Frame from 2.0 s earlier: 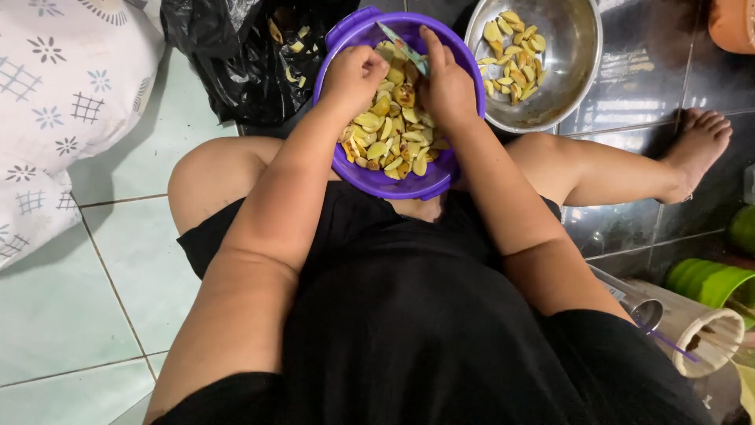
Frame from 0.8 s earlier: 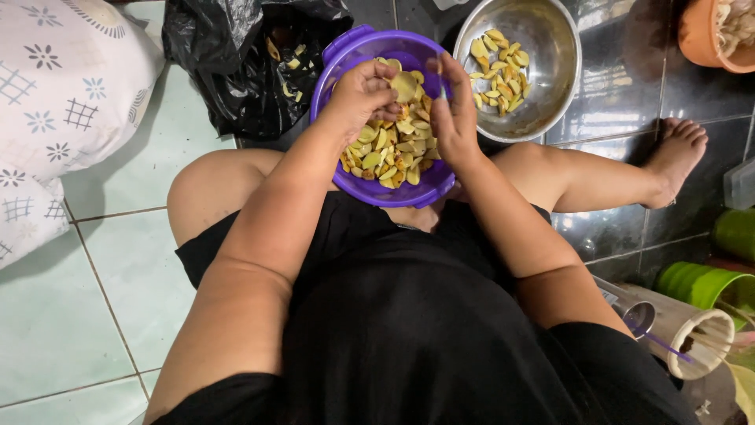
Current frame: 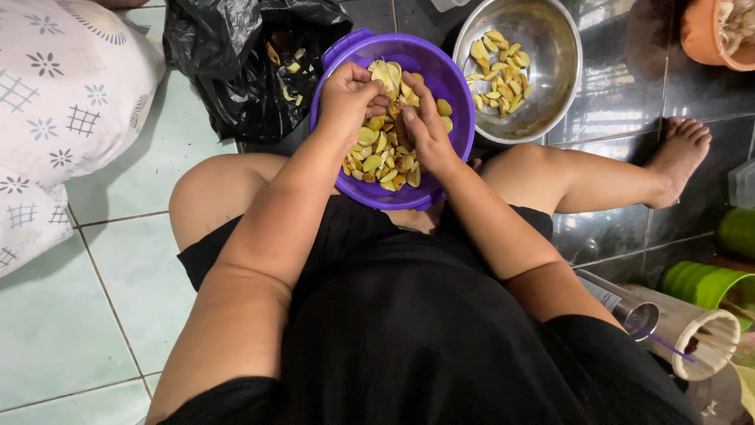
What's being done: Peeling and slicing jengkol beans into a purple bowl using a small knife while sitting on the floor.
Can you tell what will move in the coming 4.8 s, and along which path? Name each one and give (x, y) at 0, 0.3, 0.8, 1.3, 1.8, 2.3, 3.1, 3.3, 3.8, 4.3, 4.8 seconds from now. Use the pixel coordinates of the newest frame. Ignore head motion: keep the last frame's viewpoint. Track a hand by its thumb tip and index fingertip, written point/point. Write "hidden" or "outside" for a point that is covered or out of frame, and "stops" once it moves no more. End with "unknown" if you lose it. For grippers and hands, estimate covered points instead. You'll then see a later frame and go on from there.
small teal-handled knife: (398, 94) (397, 95) (393, 96) (394, 96) (394, 94) (395, 98) (395, 95) (400, 94) (394, 97) (410, 98) (427, 102)
yellow jengkol bean with brown spot: (387, 79) (386, 79) (389, 83) (392, 90) (394, 85) (394, 91) (397, 97) (399, 99) (400, 98) (400, 112) (387, 83)
left hand: (378, 84)/(374, 81) (379, 86)/(374, 77) (378, 90)/(374, 86) (377, 100)/(377, 94) (380, 90)/(391, 101) (382, 98)/(388, 109) (384, 106)/(387, 116) (388, 107)/(384, 119) (388, 106)/(389, 115) (397, 112)/(398, 122) (384, 88)/(393, 75)
right hand: (408, 112)/(405, 76) (407, 109)/(403, 75) (404, 109)/(401, 75) (403, 109)/(401, 81) (406, 107)/(404, 70) (401, 114)/(400, 80) (401, 107)/(397, 81) (409, 101)/(403, 82) (405, 114)/(402, 78) (421, 100)/(410, 92) (439, 105)/(428, 108)

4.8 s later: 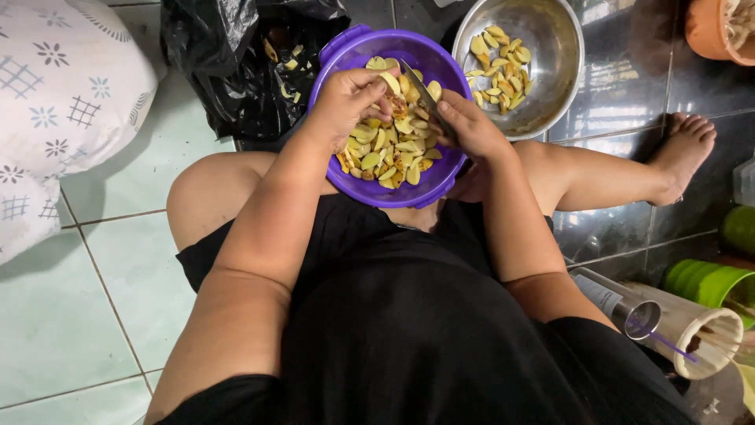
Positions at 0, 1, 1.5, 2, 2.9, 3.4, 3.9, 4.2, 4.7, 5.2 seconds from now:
small teal-handled knife: (429, 102) (387, 86) (354, 61) (331, 45) (317, 35) (354, 38) (403, 99) (402, 106) (398, 106) (395, 103)
yellow jengkol bean with brown spot: (388, 83) (371, 79) (341, 54) (322, 44) (292, 33) (309, 34) (387, 83) (390, 89) (391, 95) (390, 99)
left hand: (385, 87)/(395, 75) (372, 86)/(369, 78) (344, 67)/(336, 59) (327, 58)/(317, 54) (294, 42)/(281, 23) (307, 40)/(297, 18) (379, 90)/(373, 78) (384, 95)/(373, 87) (385, 95)/(376, 91) (383, 101)/(375, 98)
right hand: (441, 104)/(430, 107) (391, 108)/(398, 65) (364, 85)/(363, 40) (343, 71)/(340, 30) (329, 51)/(314, 18) (357, 35)/(339, 8) (413, 113)/(404, 81) (416, 114)/(401, 83) (414, 113)/(398, 87) (408, 114)/(399, 92)

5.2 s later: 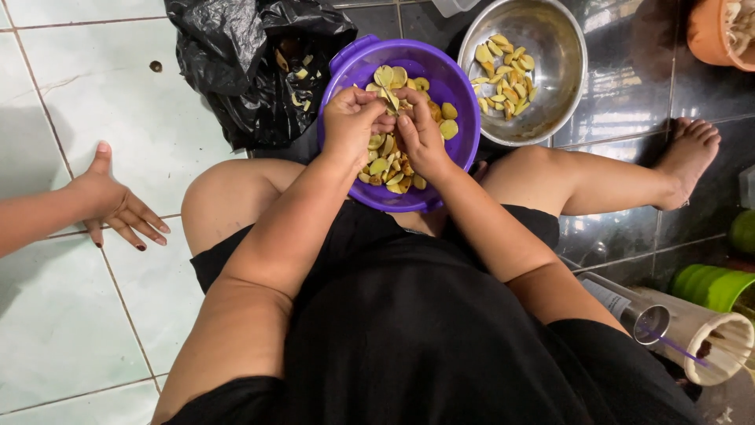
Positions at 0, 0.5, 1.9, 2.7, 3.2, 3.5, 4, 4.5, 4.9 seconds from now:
small teal-handled knife: (394, 104) (396, 108) (563, 50) (426, 103) (416, 104) (429, 97) (426, 87) (439, 80) (413, 97)
left hand: (382, 102)/(374, 99) (385, 105)/(380, 103) (535, 56)/(533, 51) (401, 130)/(392, 120) (401, 128)/(398, 114) (408, 129)/(407, 111) (404, 117)/(404, 105) (394, 101)/(396, 74) (395, 108)/(391, 76)
right hand: (407, 114)/(397, 93) (408, 117)/(395, 87) (572, 55)/(592, 19) (425, 115)/(424, 76) (433, 123)/(429, 82) (433, 119)/(436, 76) (429, 114)/(439, 71) (427, 98)/(427, 74) (424, 98)/(402, 88)

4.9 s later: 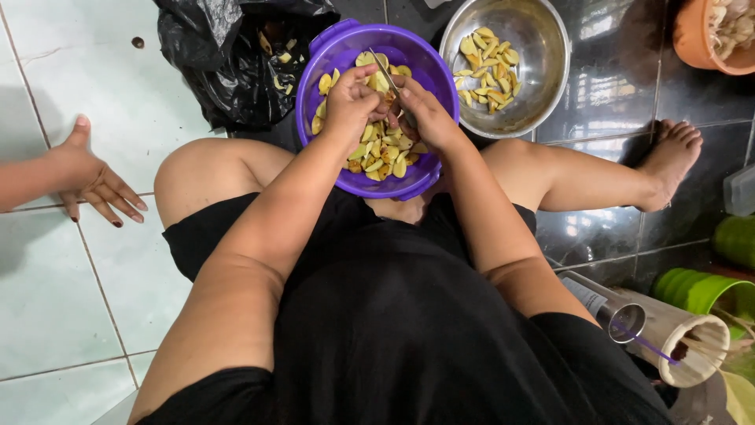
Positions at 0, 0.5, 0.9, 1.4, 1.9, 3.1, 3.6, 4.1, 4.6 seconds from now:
small teal-handled knife: (394, 89) (385, 91) (382, 88) (382, 91) (383, 92) (392, 94) (515, 58) (500, 72) (441, 78)
yellow jengkol bean: (379, 80) (373, 78) (371, 78) (373, 81) (376, 85) (388, 95) hidden hidden hidden
left hand: (378, 100)/(376, 67) (369, 83)/(366, 71) (366, 83)/(363, 74) (365, 84)/(364, 78) (367, 89)/(366, 80) (381, 95)/(379, 92) (470, 53)/(465, 36) (390, 126)/(390, 116) (378, 92)/(379, 76)
right hand: (405, 90)/(384, 79) (397, 100)/(382, 72) (393, 100)/(381, 74) (391, 101)/(379, 78) (388, 102)/(380, 76) (400, 94)/(389, 81) (528, 50)/(541, 35) (520, 49)/(518, 34) (446, 72)/(432, 50)

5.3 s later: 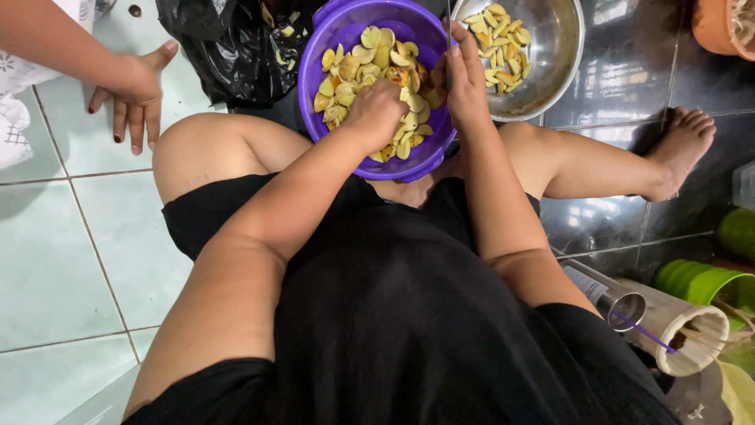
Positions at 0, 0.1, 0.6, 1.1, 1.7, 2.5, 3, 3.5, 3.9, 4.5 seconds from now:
small teal-handled knife: (448, 41) (448, 41) (390, 69) (390, 66) (387, 62) (386, 64) (393, 66) (521, 49) (525, 52) (417, 65)
left hand: (394, 118)/(399, 116) (395, 117)/(396, 120) (374, 56)/(371, 53) (374, 56)/(370, 55) (376, 57)/(372, 57) (373, 64)/(372, 66) (378, 69)/(378, 72) (478, 69)/(484, 52) (371, 112)/(368, 100) (375, 76)/(379, 56)
right hand: (454, 46)/(445, 24) (455, 47)/(446, 24) (399, 78)/(392, 43) (399, 76)/(388, 47) (396, 76)/(391, 48) (395, 82)/(390, 51) (397, 79)/(393, 55) (540, 40)/(548, 27) (554, 37)/(521, 42) (427, 62)/(407, 39)

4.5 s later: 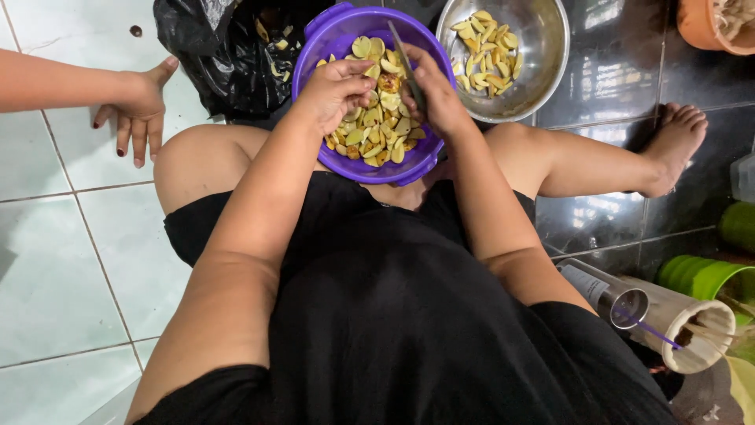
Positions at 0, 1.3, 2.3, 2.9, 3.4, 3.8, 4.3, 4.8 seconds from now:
small teal-handled knife: (408, 72) (371, 75) (371, 75) (368, 76) (369, 77) (385, 71) (506, 45) (509, 51)
yellow jengkol bean: (370, 72) (361, 64) (364, 65) (364, 69) (370, 73) (376, 88) hidden hidden
left hand: (368, 84)/(372, 65) (356, 69)/(363, 68) (357, 68)/(357, 69) (358, 75)/(357, 73) (358, 74)/(360, 76) (369, 83)/(370, 83) (459, 55)/(456, 30) (350, 128)/(357, 125)
right hand: (418, 68)/(398, 47) (381, 85)/(371, 59) (377, 87)/(371, 58) (374, 86)/(369, 63) (375, 92)/(370, 62) (390, 81)/(387, 62) (542, 40)/(499, 38) (518, 39)/(518, 27)

